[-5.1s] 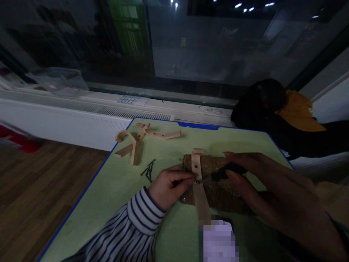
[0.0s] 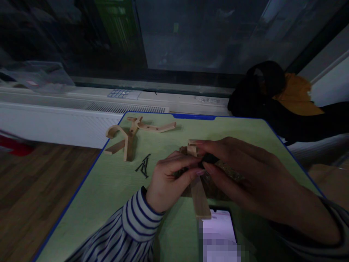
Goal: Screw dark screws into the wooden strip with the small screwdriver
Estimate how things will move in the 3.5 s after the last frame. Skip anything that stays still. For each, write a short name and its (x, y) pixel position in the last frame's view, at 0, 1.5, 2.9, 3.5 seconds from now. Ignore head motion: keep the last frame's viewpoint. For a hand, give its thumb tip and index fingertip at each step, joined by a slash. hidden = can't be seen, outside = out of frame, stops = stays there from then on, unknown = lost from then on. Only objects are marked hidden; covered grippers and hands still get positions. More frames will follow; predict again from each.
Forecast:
right hand: (209, 170)/(194, 146) (210, 169)/(195, 145) (214, 170)/(200, 142) (212, 169)/(197, 150)

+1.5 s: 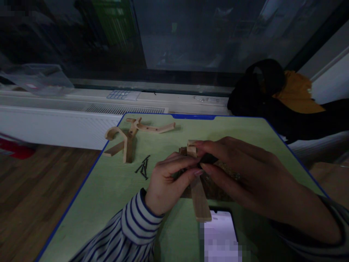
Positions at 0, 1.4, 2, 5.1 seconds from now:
left hand: (200, 172)/(203, 163) (200, 173)/(202, 164) (200, 172)/(203, 163) (202, 214)/(217, 215)
right hand: (209, 170)/(193, 147) (213, 171)/(198, 143) (211, 170)/(195, 151) (238, 176)/(206, 156)

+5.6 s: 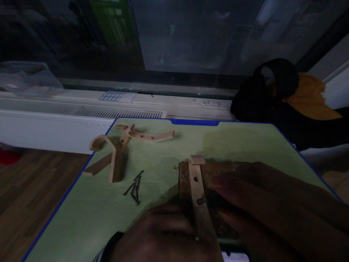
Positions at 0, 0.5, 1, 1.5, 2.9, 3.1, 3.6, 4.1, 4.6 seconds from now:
small black-handled screwdriver: (216, 201) (217, 201) (217, 203) (222, 195) (220, 202) (218, 198) (220, 206) (224, 206) (224, 206)
left hand: outside (185, 217)/(195, 216) (204, 203)/(204, 184) (206, 196)/(205, 189) (209, 204)/(210, 197) (210, 203)/(211, 194) (211, 207)/(207, 193) (210, 207)/(213, 196) (202, 200)/(206, 188)
right hand: (250, 250)/(216, 182) (242, 229)/(210, 192) (225, 217)/(200, 185) (226, 214)/(206, 180) (225, 218)/(203, 186) (222, 217)/(201, 175) (229, 220)/(205, 185) (230, 222)/(207, 186) (232, 221)/(208, 188)

